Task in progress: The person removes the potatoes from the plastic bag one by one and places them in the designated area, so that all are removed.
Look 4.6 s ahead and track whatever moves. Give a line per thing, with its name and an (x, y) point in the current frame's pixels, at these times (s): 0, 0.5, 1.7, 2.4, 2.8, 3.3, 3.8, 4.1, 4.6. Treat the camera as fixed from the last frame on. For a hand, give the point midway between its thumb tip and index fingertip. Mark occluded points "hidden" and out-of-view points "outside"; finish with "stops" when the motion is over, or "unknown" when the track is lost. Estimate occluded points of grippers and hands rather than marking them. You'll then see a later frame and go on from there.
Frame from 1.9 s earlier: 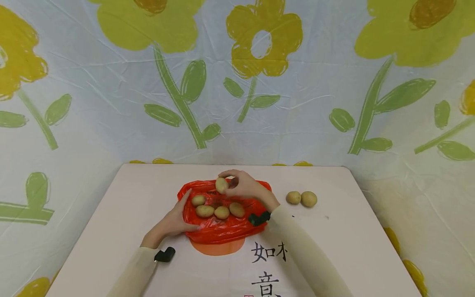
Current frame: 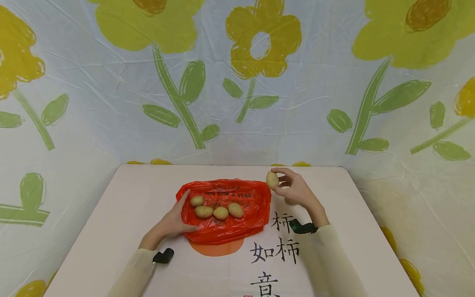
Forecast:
small yellow potato: (272, 180) (287, 181) (323, 196) (321, 200) stops
right hand: (273, 180) (288, 181) (325, 195) (322, 200) (321, 201) (321, 200) (322, 198) (322, 192) (303, 180)

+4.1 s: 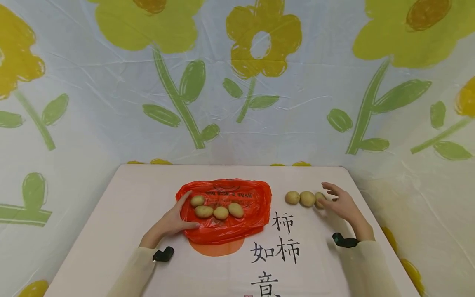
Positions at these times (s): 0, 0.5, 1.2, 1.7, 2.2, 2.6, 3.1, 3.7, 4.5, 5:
small yellow potato: (235, 210) (235, 210) (235, 210) (235, 210) (235, 210) (235, 210) (235, 210) (228, 200) stops
right hand: (323, 192) (303, 180) (259, 178) (231, 180) (222, 186) (225, 197) (227, 207) (222, 200) stops

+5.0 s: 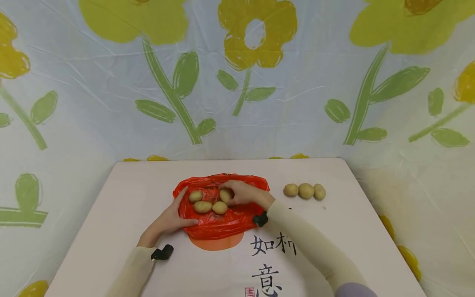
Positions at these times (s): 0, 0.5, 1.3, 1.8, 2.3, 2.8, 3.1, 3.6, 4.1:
small yellow potato: (226, 196) (225, 195) (225, 194) (226, 195) (224, 194) (229, 189) (238, 183) (259, 185) (273, 190)
right hand: (223, 197) (223, 197) (223, 195) (224, 195) (223, 195) (228, 190) (238, 185) (259, 186) (273, 192)

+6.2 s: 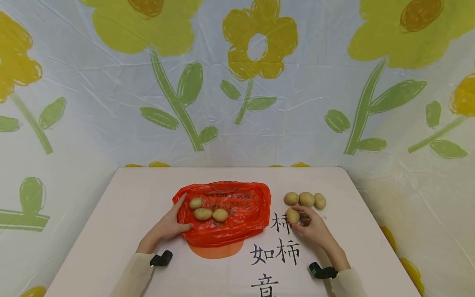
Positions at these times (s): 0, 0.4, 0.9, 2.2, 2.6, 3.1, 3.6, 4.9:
small yellow potato: (220, 215) (220, 215) (220, 215) (220, 215) (220, 215) (220, 215) (220, 215) (222, 206)
right hand: (295, 218) (294, 215) (297, 216) (288, 200) (259, 186) (223, 184) (211, 201) (216, 201)

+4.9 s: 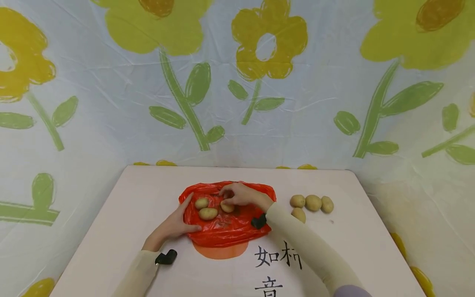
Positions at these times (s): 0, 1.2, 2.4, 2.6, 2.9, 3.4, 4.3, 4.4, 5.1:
right hand: (222, 201) (223, 207) (223, 208) (223, 208) (223, 210) (223, 210) (223, 211) (223, 211) (226, 207)

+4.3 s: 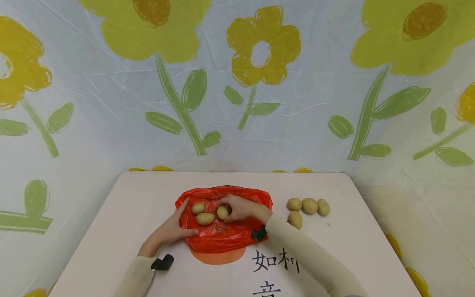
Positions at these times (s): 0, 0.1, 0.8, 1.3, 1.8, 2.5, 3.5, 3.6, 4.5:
small yellow potato: (223, 212) (223, 212) (225, 210) (232, 206) (247, 206) (276, 207) (304, 217) (306, 219) (311, 223)
right hand: (220, 216) (220, 215) (223, 212) (231, 210) (246, 208) (276, 210) (305, 219) (308, 220) (313, 225)

